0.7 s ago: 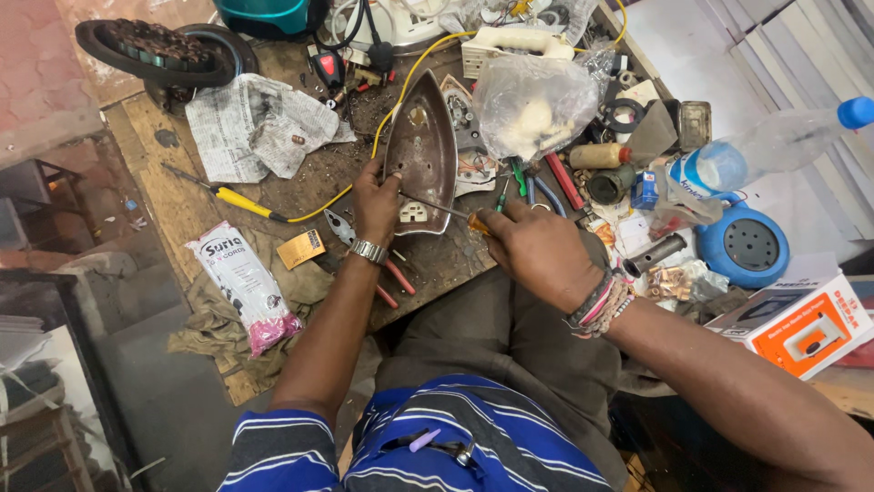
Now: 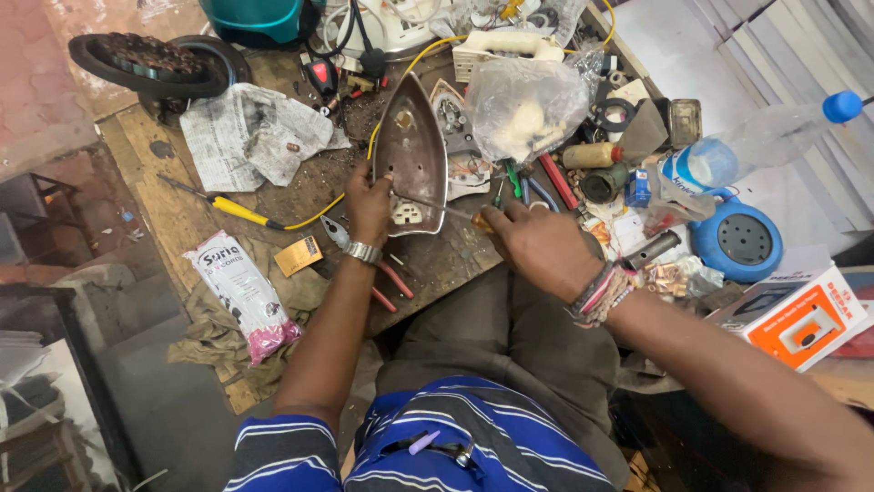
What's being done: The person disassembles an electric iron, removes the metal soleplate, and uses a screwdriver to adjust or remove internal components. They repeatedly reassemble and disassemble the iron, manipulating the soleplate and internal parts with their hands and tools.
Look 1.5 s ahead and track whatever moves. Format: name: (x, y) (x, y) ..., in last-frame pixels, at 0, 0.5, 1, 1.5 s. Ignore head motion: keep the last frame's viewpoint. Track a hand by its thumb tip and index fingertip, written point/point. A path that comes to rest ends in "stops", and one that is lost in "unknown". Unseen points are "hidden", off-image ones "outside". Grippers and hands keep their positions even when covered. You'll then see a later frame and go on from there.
brown metal iron cover shell: (412, 157) (410, 184) (434, 195) (440, 211)
amber-handled long screwdriver: (459, 213) (476, 223) (500, 229) (413, 235)
left hand: (391, 177)/(382, 158) (387, 194)/(366, 168) (413, 199)/(392, 168) (391, 198)/(410, 203)
right hand: (495, 238)/(490, 211) (500, 261)/(505, 240) (514, 270)/(522, 249) (452, 295)/(457, 269)

